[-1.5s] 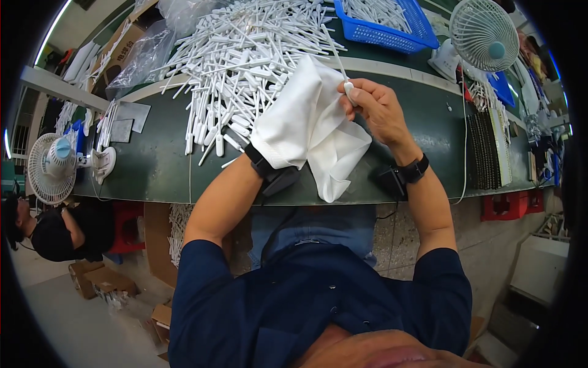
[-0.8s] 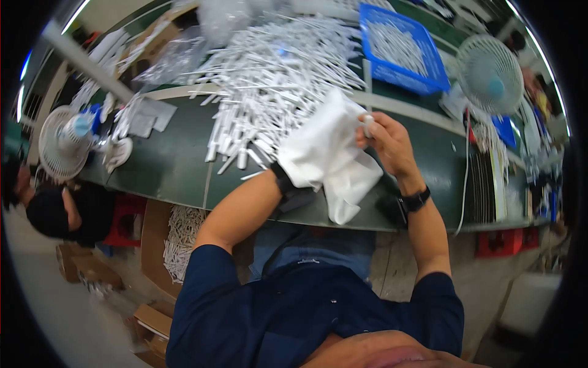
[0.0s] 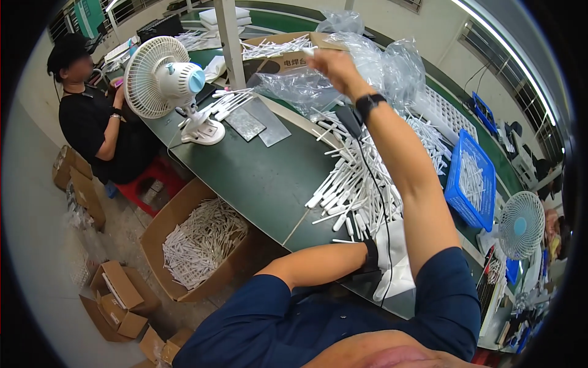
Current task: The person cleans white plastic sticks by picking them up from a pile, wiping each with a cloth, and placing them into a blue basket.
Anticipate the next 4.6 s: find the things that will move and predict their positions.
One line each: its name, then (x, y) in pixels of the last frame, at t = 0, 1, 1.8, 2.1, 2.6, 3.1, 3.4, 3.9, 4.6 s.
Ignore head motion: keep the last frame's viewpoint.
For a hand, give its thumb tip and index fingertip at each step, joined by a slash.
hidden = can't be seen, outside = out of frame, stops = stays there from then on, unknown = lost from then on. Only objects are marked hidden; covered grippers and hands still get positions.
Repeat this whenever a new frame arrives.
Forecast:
white cloth: (392, 258) (395, 273) (401, 241) (399, 236) (402, 238) (401, 235) (397, 236) (399, 236) (401, 245)
white plastic stick: hidden hidden (425, 204) (417, 229) (415, 235) (417, 233) (415, 233) (415, 233) (445, 206)
left hand: (420, 217)/(432, 216) (414, 249)/(420, 249) (426, 214)/(430, 226) (418, 219)/(418, 229) (428, 219)/(431, 229) (421, 223)/(421, 230) (417, 224)/(415, 232) (419, 225)/(415, 237) (428, 220)/(432, 228)
right hand: (311, 60)/(307, 66) (308, 201)/(308, 200) (439, 218)/(434, 215) (415, 233)/(410, 230) (418, 234)/(413, 231) (414, 235)/(408, 232) (413, 235)/(405, 234) (413, 235)/(406, 238) (436, 214)/(427, 211)

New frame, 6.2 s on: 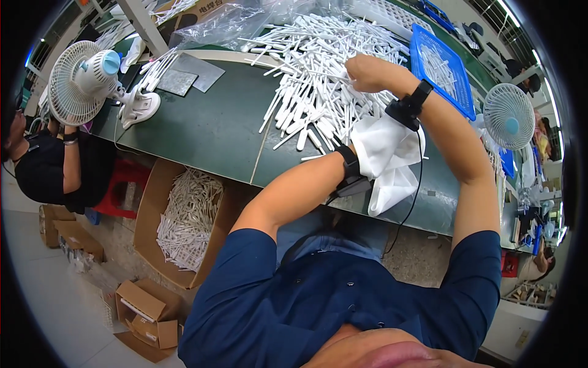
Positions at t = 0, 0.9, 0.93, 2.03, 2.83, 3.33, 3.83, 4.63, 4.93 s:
white cloth: (388, 158) (382, 153) (382, 153) (382, 143) (399, 165) (386, 164) (384, 164) (388, 159) (383, 157)
white plastic stick: hidden (431, 102) (430, 102) (392, 110) (430, 131) (426, 131) (431, 111) hidden hidden
white plastic stick: hidden hidden hidden hidden hidden hidden hidden (395, 111) (408, 110)
left hand: (409, 127)/(414, 128) (400, 139)/(405, 134) (400, 139)/(406, 134) (407, 125)/(405, 131) (415, 159)/(426, 147) (410, 138)/(405, 144) (403, 136)/(404, 131) (409, 131)/(405, 136) (396, 119)/(400, 129)
right hand: (352, 81)/(353, 76) (430, 126)/(424, 123) (429, 126)/(422, 123) (396, 140)/(391, 139) (431, 124)/(418, 127) (437, 122)/(424, 126) (457, 111)/(448, 111) (397, 131)/(398, 126) (411, 127)/(407, 125)

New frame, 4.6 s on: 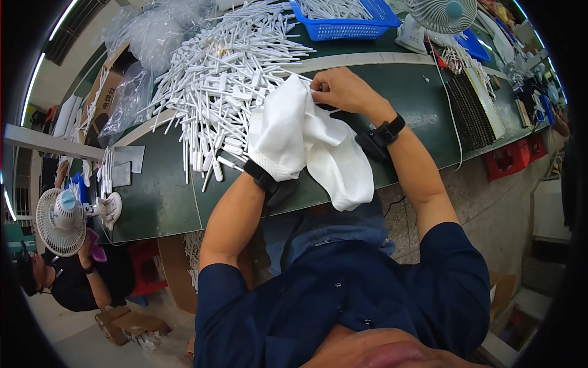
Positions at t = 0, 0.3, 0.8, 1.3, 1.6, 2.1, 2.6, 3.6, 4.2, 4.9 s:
white cloth: (303, 140) (302, 138) (300, 139) (294, 135) (291, 136) (284, 132) (288, 133) (304, 140) stops
white plastic stick: (301, 77) (310, 67) (307, 95) (305, 106) (304, 110) (299, 123) (299, 118) (333, 68) hidden hidden
left hand: (307, 97)/(310, 102) (292, 91)/(304, 96) (301, 91)/(316, 95) (287, 85)/(311, 81) (279, 82)/(305, 78) (274, 78)/(299, 71) (320, 114)/(322, 97) (317, 116)/(316, 109) (315, 110)/(305, 110) (318, 107)/(309, 105)
right hand: (315, 96)/(316, 88) (322, 84)/(322, 82) (305, 102)/(303, 105) (305, 114)/(310, 117) (306, 122)/(310, 123) (302, 139)/(310, 136) (301, 133)/(306, 130) (347, 48)/(334, 56) (319, 53)/(308, 47) (317, 37)/(315, 29)

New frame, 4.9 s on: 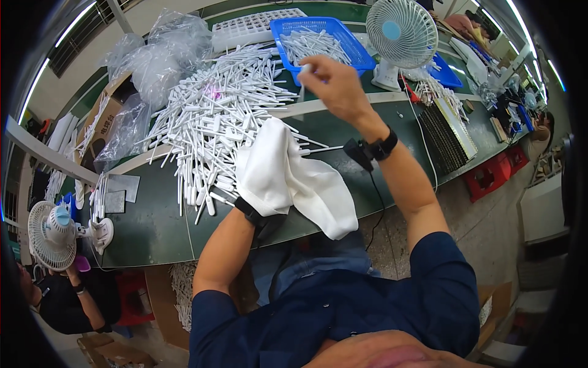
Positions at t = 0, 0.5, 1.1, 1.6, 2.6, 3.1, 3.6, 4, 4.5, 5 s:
white cloth: (288, 177) (281, 169) (293, 178) (290, 176) (298, 184) (299, 181) (298, 186) (298, 183) (293, 180) (295, 177)
white plastic stick: (303, 85) (285, 141) (281, 128) (278, 117) (316, 121) (320, 117) hidden hidden hidden hidden
white plastic stick: hidden hidden hidden hidden hidden hidden hidden hidden (294, 103) (314, 110)
left hand: (304, 146)/(296, 144) (257, 121)/(275, 112) (287, 130)/(306, 127) (286, 131)/(297, 133) (308, 157)/(308, 149) (304, 169)/(311, 147) (305, 181)/(312, 154) (305, 172)/(312, 151) (297, 143)/(294, 144) (284, 129)/(297, 137)
right hand: (303, 83)/(302, 76) (291, 150)/(291, 148) (289, 147)/(285, 147) (298, 140)/(293, 141) (313, 110)/(307, 122) (326, 100)/(319, 110) (297, 97)/(298, 99) (277, 114)/(273, 105) (303, 115)/(306, 113) (313, 108)/(311, 106)

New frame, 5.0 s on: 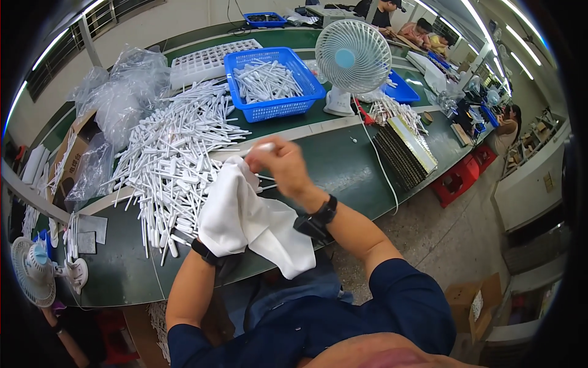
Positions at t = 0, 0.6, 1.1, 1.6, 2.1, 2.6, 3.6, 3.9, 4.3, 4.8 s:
white cloth: (248, 217) (240, 215) (228, 211) (251, 225) (250, 221) (248, 223) (251, 222) (251, 222) (254, 223) (249, 223)
white plastic stick: (261, 149) (234, 182) (228, 184) (238, 163) (267, 148) (263, 151) hidden hidden hidden hidden
left hand: (233, 171)/(247, 178) (211, 163)/(231, 158) (192, 159)/(210, 153) (255, 184)/(263, 198) (255, 200)/(255, 193) (253, 206)/(256, 192) (252, 190)/(251, 193) (256, 192)/(257, 191) (256, 195)/(257, 190) (254, 190)/(251, 190)
right hand: (260, 148)/(258, 146) (237, 186)/(239, 184) (238, 190)/(238, 187) (247, 165)/(244, 162) (264, 140)/(259, 149) (264, 140)/(258, 149) (235, 145)/(237, 144) (216, 157)/(217, 152) (220, 159)/(216, 155) (258, 144)/(253, 145)

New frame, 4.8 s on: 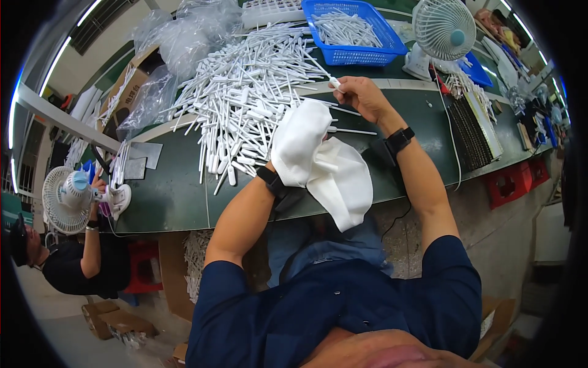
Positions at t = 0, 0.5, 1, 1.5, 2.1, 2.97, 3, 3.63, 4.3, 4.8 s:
white cloth: (318, 160) (316, 159) (308, 153) (309, 149) (328, 168) (331, 168) (333, 168) (330, 166) (310, 154) (310, 158)
white plastic stick: (323, 72) (313, 75) (317, 92) (318, 117) (339, 106) hidden hidden hidden hidden hidden
white plastic stick: hidden hidden hidden hidden hidden hidden hidden hidden (308, 114) (323, 103)
left hand: (330, 127)/(327, 127) (323, 129)/(320, 126) (298, 97)/(304, 104) (314, 104)/(318, 116) (344, 148)/(338, 149) (339, 166)/(348, 141) (342, 167)/(351, 140) (339, 163)/(338, 142) (290, 94)/(303, 104) (304, 105)/(310, 111)
right hand: (337, 85)/(331, 86) (336, 90)/(333, 95) (336, 99)/(334, 104) (320, 123)/(323, 126) (336, 92)/(335, 106) (321, 92)/(313, 85) (321, 95)/(311, 89) (322, 97)/(318, 93) (325, 115)/(320, 113) (317, 122)/(311, 119)

